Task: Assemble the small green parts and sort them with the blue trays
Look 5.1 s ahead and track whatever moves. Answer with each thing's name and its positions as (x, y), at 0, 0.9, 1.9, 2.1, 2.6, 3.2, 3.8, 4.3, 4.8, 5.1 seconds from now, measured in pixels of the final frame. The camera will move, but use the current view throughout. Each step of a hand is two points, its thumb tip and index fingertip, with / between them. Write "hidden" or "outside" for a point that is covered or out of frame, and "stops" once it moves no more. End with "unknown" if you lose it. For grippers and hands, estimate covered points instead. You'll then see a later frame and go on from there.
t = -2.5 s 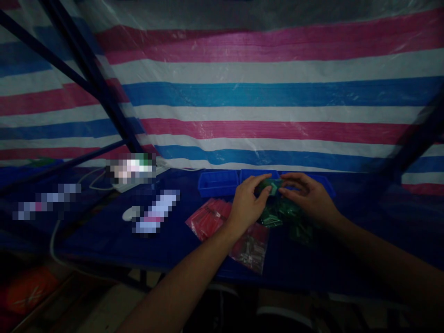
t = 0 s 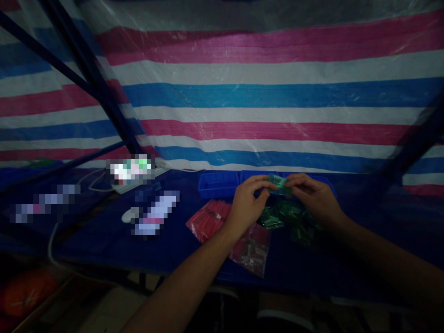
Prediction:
small green plastic bag: (278, 183) (273, 188) (276, 186) (276, 187) (283, 181) (272, 179) (293, 166) hidden hidden hidden
left hand: (266, 191)/(278, 190) (277, 194)/(280, 190) (278, 194)/(277, 184) (278, 194)/(277, 184) (280, 193)/(275, 179) (280, 191)/(278, 184) (293, 227)/(292, 207) (287, 225)/(291, 216) (273, 210)/(284, 211) (271, 205)/(281, 204)
right hand: (290, 188)/(288, 188) (282, 194)/(282, 184) (282, 194)/(285, 186) (282, 194)/(284, 186) (287, 187)/(291, 182) (285, 191)/(283, 189) (298, 177)/(297, 169) (280, 199)/(271, 189) (282, 195)/(275, 188) (283, 194)/(277, 187)

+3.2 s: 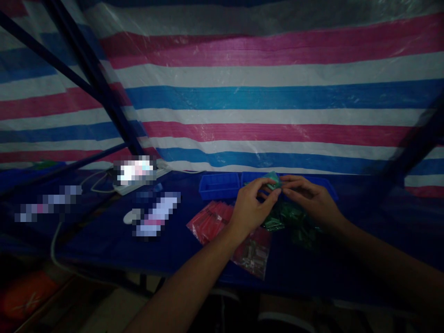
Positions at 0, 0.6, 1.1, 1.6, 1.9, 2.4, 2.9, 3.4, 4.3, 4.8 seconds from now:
small green plastic bag: (273, 180) (294, 168) hidden hidden hidden hidden hidden hidden hidden hidden
small green plastic bag: hidden hidden hidden hidden (273, 205) (279, 198) (278, 190) (281, 188) (278, 192) (278, 190)
left hand: (281, 193)/(280, 185) (295, 229)/(294, 209) (288, 226)/(292, 217) (274, 212)/(286, 213) (272, 207)/(283, 205) (284, 195)/(281, 185) (277, 194)/(279, 186) (287, 203)/(284, 190) (279, 195)/(281, 196) (278, 194)/(277, 198)
right hand: (286, 193)/(284, 190) (299, 179)/(298, 171) (281, 200)/(272, 191) (283, 197)/(276, 189) (285, 196)/(279, 189) (279, 204)/(279, 194) (283, 195)/(284, 185) (285, 192)/(288, 185) (284, 196)/(283, 189) (282, 200)/(282, 190)

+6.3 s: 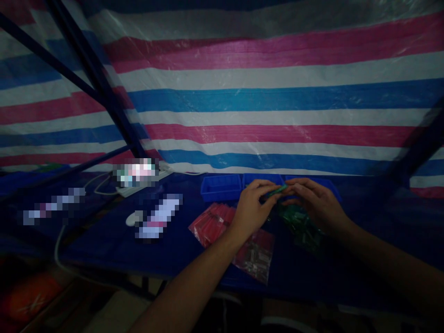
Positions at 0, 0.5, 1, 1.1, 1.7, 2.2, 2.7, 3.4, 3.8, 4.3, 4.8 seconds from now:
small green plastic bag: (276, 192) (279, 190) (282, 188) (284, 187) (293, 186) (274, 189) (298, 164) hidden hidden hidden hidden
left hand: (282, 197)/(285, 188) (280, 196)/(278, 186) (280, 197)/(275, 183) (280, 197)/(275, 184) (287, 203)/(281, 181) (275, 192)/(279, 190) (290, 218)/(280, 206) (269, 208)/(280, 206) (281, 197)/(280, 177) (275, 193)/(273, 176) (280, 200)/(283, 190)
right hand: (296, 187)/(289, 184) (286, 198)/(286, 190) (287, 196)/(287, 190) (287, 195)/(287, 189) (290, 191)/(295, 186) (290, 192)/(286, 194) (303, 179)/(302, 165) (283, 203)/(275, 193) (280, 205)/(278, 189) (285, 197)/(285, 189) (287, 195)/(286, 190)

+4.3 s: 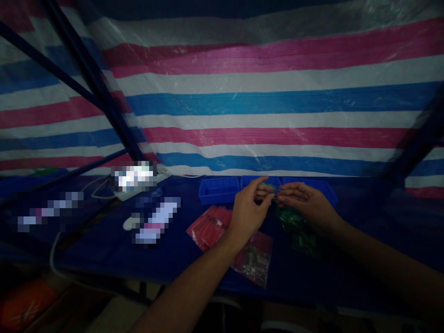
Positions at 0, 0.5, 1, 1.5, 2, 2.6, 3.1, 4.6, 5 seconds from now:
small clear plastic bag: (273, 191) (275, 198) (278, 195) (275, 196) (276, 194) (277, 194) (281, 195) hidden hidden
left hand: (272, 195)/(270, 178) (278, 202)/(280, 192) (277, 197)/(277, 193) (274, 195)/(277, 191) (275, 200)/(273, 188) (274, 196)/(277, 192) (278, 201)/(276, 186) (310, 260)/(311, 229) (291, 237)/(294, 224)
right hand: (283, 199)/(283, 191) (284, 197)/(283, 192) (283, 198)/(284, 193) (280, 204)/(277, 201) (281, 201)/(281, 195) (281, 202)/(281, 196) (285, 195)/(286, 191) (288, 192)/(286, 188) (288, 193)/(285, 192)

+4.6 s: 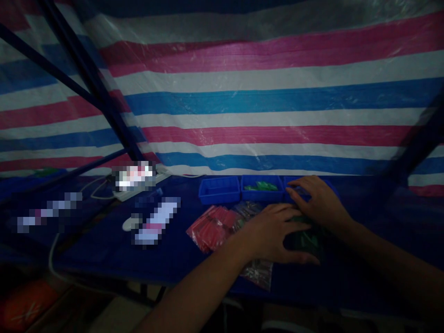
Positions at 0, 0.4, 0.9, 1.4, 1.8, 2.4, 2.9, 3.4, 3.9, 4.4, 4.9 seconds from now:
small green plastic bag: hidden (287, 227) (276, 196) (282, 189) (271, 192) (280, 190) (275, 192) (275, 192) (277, 191) (273, 191) (296, 175)
left hand: (313, 261)/(313, 229) (292, 237)/(296, 224) (276, 205)/(282, 185) (277, 198)/(277, 184) (275, 194)/(278, 184) (284, 203)/(282, 186) (276, 197)/(275, 182) (275, 197)/(279, 189) (276, 196)/(275, 183) (273, 195)/(274, 186) (289, 215)/(282, 199)
right hand: (289, 191)/(287, 188) (289, 193)/(287, 192) (283, 203)/(284, 182) (285, 196)/(290, 190) (283, 203)/(282, 190) (288, 194)/(289, 190) (284, 198)/(286, 190) (289, 190)/(286, 191) (286, 196)/(287, 192) (288, 194)/(288, 187) (302, 181)/(298, 172)

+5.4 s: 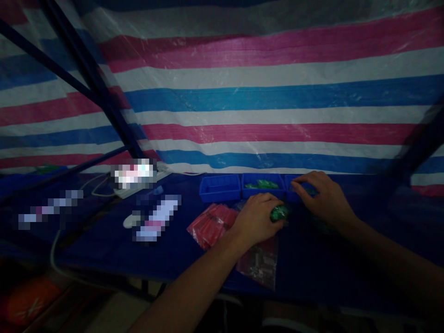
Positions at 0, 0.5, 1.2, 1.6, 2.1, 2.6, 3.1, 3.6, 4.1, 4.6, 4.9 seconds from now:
bag of green parts: (279, 214) (268, 195) (282, 214) (281, 211) (280, 210) (280, 212) (271, 184) (276, 196) (272, 192) (273, 195) (274, 196)
pile of green plastic bags: (323, 226) (323, 226) (323, 226) (323, 226) (323, 226) (323, 226) (323, 226) (323, 226) (323, 226) (329, 223) (309, 219)
left hand: (285, 223)/(288, 207) (269, 200)/(275, 193) (286, 219)/(287, 210) (285, 218)/(287, 210) (286, 218)/(287, 210) (285, 214)/(289, 210) (274, 191)/(269, 178) (285, 203)/(282, 189) (278, 194)/(279, 189) (279, 197)/(282, 192) (278, 198)/(282, 193)
right hand: (295, 185)/(293, 184) (307, 176)/(303, 178) (312, 169)/(307, 184) unknown

